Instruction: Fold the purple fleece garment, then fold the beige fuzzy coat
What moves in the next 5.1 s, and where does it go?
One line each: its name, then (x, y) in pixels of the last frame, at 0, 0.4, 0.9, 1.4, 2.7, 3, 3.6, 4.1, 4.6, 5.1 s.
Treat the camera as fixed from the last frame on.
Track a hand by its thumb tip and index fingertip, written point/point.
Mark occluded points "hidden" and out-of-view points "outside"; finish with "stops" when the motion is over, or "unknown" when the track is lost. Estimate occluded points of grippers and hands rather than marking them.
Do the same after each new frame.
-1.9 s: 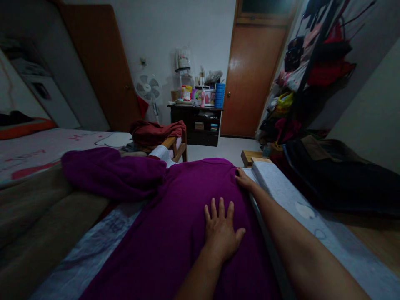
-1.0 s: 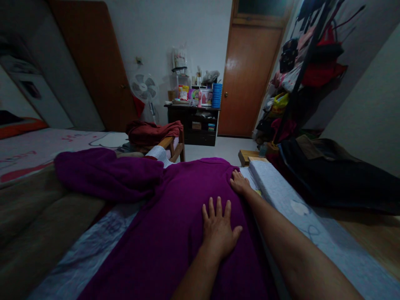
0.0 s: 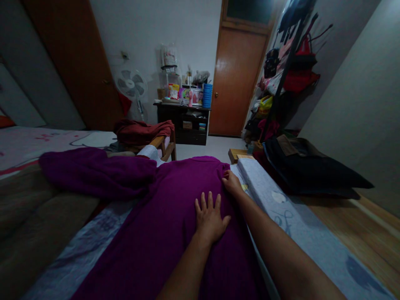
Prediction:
left hand: (229, 216)/(219, 195) (229, 216)/(219, 194) (228, 214)/(214, 194) (228, 215)/(213, 195) (222, 208)/(213, 195) stops
right hand: (223, 180)/(221, 175) (223, 175)/(219, 172) (217, 180)/(215, 172) (212, 181)/(214, 173) (212, 181)/(215, 173) (212, 181)/(215, 173) (212, 179)/(215, 173) (221, 180)/(219, 174) (219, 188)/(221, 180) (218, 180)/(226, 175)

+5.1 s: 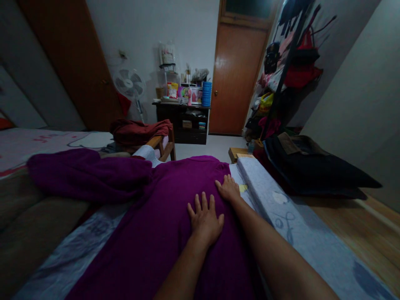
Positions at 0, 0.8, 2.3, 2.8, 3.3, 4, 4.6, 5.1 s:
right hand: (216, 181)/(225, 175) (220, 185)/(224, 178) (222, 224)/(225, 205) (226, 280)/(230, 245) (225, 290)/(228, 251) (242, 279)/(236, 248) (240, 277)/(236, 245) outside

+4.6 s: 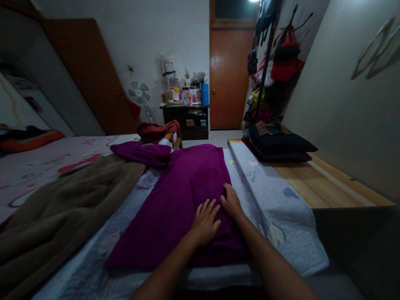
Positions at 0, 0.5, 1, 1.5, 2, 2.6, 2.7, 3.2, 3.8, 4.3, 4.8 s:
right hand: (223, 196)/(222, 185) (229, 212)/(227, 201) (225, 220)/(227, 206) (231, 221)/(229, 210) (219, 214)/(217, 202) (219, 216)/(217, 202) (219, 216)/(218, 202) (220, 215)/(218, 202) (219, 216)/(219, 202) (219, 215)/(219, 203) (212, 210)/(210, 198)

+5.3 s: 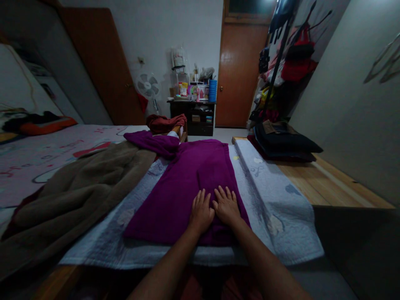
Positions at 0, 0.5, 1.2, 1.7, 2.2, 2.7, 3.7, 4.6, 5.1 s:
purple fleece garment: (197, 177) (197, 177) (197, 177) (192, 178) (192, 175) (193, 173) (194, 181) (203, 182) (207, 182)
left hand: (210, 209)/(210, 194) (210, 208)/(211, 195) (208, 206)/(211, 196) (172, 157)/(169, 151) (163, 147)/(155, 141) (172, 143)/(171, 137) (166, 196)/(166, 186) (164, 205)/(167, 195) (187, 211)/(189, 194)
right hand: (213, 202)/(215, 190) (214, 201)/(215, 190) (214, 202)/(215, 190) (214, 202)/(215, 191) (214, 189)/(210, 182) (205, 180)/(202, 178) (202, 175)/(203, 165) (229, 156)/(226, 153) (232, 152)/(234, 150)

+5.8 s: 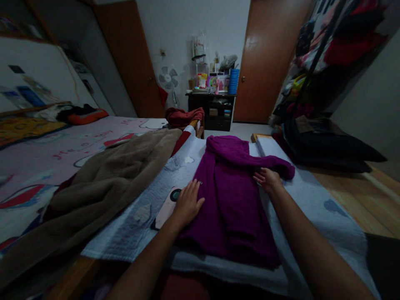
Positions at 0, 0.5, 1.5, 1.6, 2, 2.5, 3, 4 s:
left hand: (202, 199)/(201, 186) (208, 205)/(202, 190) (210, 218)/(211, 201) (209, 215)/(210, 199) (216, 211)/(216, 193) (215, 217)/(219, 202) (218, 200)/(220, 194) (214, 170)/(212, 160)
right hand: (259, 170)/(262, 168) (225, 205)/(224, 193) (235, 216)/(237, 201) (235, 216)/(237, 201) (235, 216)/(237, 201) (235, 216)/(237, 202) (232, 222)/(230, 210) (244, 163)/(240, 155)

